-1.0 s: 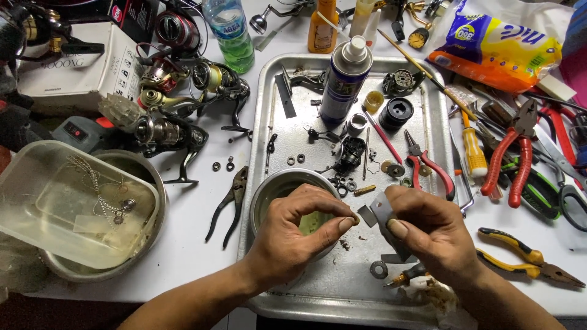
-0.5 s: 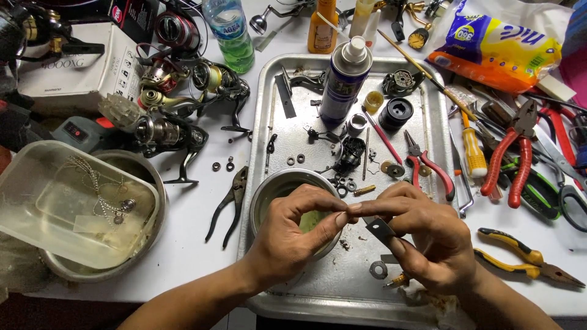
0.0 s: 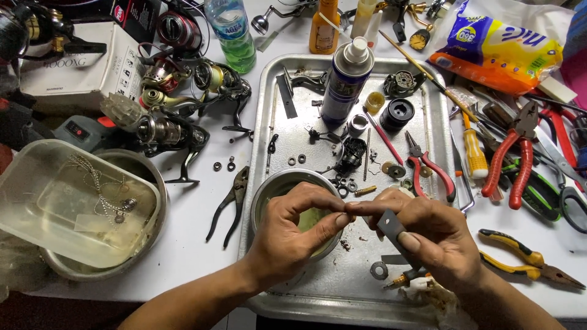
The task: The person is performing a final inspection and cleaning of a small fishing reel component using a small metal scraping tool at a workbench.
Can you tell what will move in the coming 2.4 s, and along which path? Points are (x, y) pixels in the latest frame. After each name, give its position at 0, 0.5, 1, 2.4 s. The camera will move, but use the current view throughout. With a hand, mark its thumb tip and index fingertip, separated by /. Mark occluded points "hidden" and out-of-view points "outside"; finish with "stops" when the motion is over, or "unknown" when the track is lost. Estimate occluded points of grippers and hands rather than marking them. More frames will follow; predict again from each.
flat dark metal scraper blade: (395, 230) (372, 243) (385, 237) (368, 217)
right hand: (405, 237)/(391, 238) (386, 248)/(386, 249) (400, 245)/(394, 247) (380, 228)/(377, 226)

